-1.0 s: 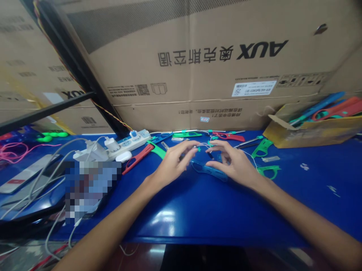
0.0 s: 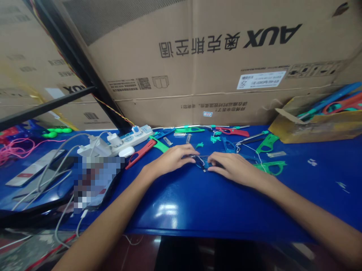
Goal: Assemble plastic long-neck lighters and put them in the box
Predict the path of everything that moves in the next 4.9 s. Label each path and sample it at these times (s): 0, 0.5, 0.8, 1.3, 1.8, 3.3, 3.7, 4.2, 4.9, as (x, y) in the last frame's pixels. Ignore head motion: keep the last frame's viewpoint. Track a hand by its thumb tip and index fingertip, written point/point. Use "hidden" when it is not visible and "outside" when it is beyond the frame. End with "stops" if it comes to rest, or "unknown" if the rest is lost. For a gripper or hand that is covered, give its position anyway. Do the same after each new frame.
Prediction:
left hand: (196, 161)/(202, 157) (199, 164)/(203, 161) (201, 163)/(206, 160) (196, 163)/(201, 163) (197, 159)/(201, 156) (191, 161)/(192, 161) (190, 161)/(192, 162) (192, 162)/(193, 163) (193, 165)/(195, 165)
right hand: (209, 169)/(210, 167) (209, 177)/(211, 167) (203, 176)/(210, 167) (214, 165)/(210, 166) (213, 164)/(214, 165) (212, 164)/(209, 164) (212, 163)/(207, 164) (214, 165)/(210, 166) (211, 169)/(205, 163)

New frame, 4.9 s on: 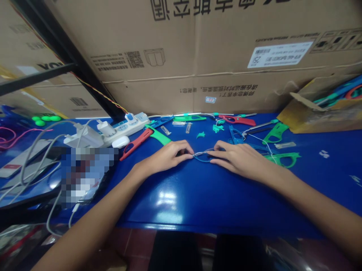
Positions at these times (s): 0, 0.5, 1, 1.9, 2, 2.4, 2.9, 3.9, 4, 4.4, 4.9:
small green trigger: (201, 135) (201, 135) (201, 135) (201, 135) (200, 135) (204, 143) (205, 147) (205, 159) stops
left hand: (193, 156)/(195, 156) (192, 157)/(203, 155) (193, 158)/(202, 155) (198, 155)/(199, 151) (197, 153)/(200, 148) (200, 157)/(203, 147) (199, 149)/(201, 143) (201, 158)/(198, 157) (201, 159)/(197, 158) (201, 160)/(196, 157) (199, 158)/(194, 158)
right hand: (213, 161)/(206, 153) (212, 160)/(207, 153) (211, 160)/(207, 154) (219, 141)/(204, 135) (218, 142)/(200, 136) (209, 146)/(201, 138) (209, 150)/(200, 145) (222, 168)/(212, 164) (220, 165)/(210, 163) (215, 163)/(212, 163) (213, 163)/(211, 162)

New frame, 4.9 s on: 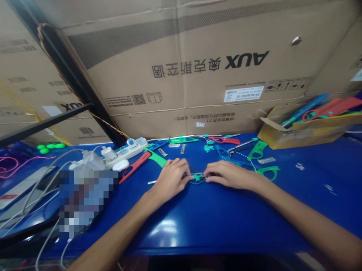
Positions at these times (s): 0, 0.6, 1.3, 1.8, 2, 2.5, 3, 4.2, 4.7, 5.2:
clear fuel tank: (183, 149) (183, 149) (183, 149) (183, 149) (183, 149) (183, 149) (183, 149) (183, 149) (181, 154) (178, 161)
left hand: (194, 177)/(189, 177) (195, 176)/(191, 174) (188, 179)/(196, 178) (184, 176)/(186, 177) (185, 177)/(186, 179) (186, 177)/(190, 175) (185, 176)/(189, 177) (183, 160)/(183, 155) (180, 160)/(180, 159) (176, 163)/(175, 159)
right hand: (206, 181)/(204, 180) (206, 181)/(195, 174) (206, 184)/(195, 178) (206, 185)/(196, 177) (206, 183)/(195, 178) (206, 183)/(196, 176) (226, 145)/(219, 144) (275, 149)/(288, 154) (299, 159)/(309, 156) unknown

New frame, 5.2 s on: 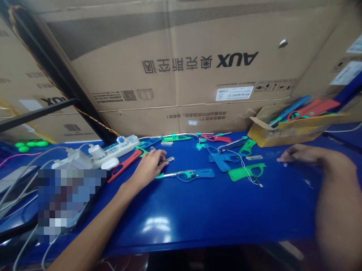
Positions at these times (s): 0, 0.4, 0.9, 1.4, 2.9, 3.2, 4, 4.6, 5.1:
clear fuel tank: (169, 160) (170, 154) (182, 165) (185, 169) (186, 167) (186, 166) (201, 177) (200, 175) (200, 173)
tiny white plastic lever: hidden (232, 139) (196, 160) (191, 167) (191, 166) hidden hidden hidden hidden
left hand: (168, 161)/(167, 157) (171, 158)/(173, 156) (185, 168)/(184, 164) (188, 172)/(191, 168) (183, 169)/(191, 162) (186, 168)/(189, 154) (192, 174)/(192, 175) stops

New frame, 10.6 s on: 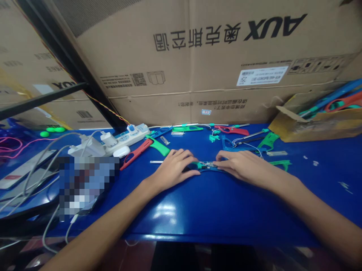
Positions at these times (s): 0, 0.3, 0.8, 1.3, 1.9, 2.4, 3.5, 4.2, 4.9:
blue lighter body with metal neck: (206, 166) (205, 168) (201, 169) (202, 177) (200, 178) stops
clear fuel tank: (213, 164) (212, 165) (207, 166) (214, 174) (214, 174) (214, 174) (214, 174) hidden hidden
blue lighter cover shell: (229, 146) (229, 146) (229, 146) (229, 146) (229, 146) (229, 146) (227, 148) (215, 175) (204, 178)
left hand: (200, 174)/(199, 164) (201, 175)/(199, 164) (201, 175)/(198, 165) (196, 187)/(197, 168) (187, 185)/(183, 164) (181, 182)/(183, 166) (182, 182)/(178, 159) (189, 182)/(191, 172) (181, 177)/(183, 173)
right hand: (219, 165)/(215, 170) (219, 165)/(218, 168) (214, 166)/(209, 168) (232, 190)/(222, 185) (240, 184)/(237, 177) (235, 164)/(230, 163) (241, 160)/(241, 155) (230, 177)/(225, 161) (224, 182)/(218, 169)

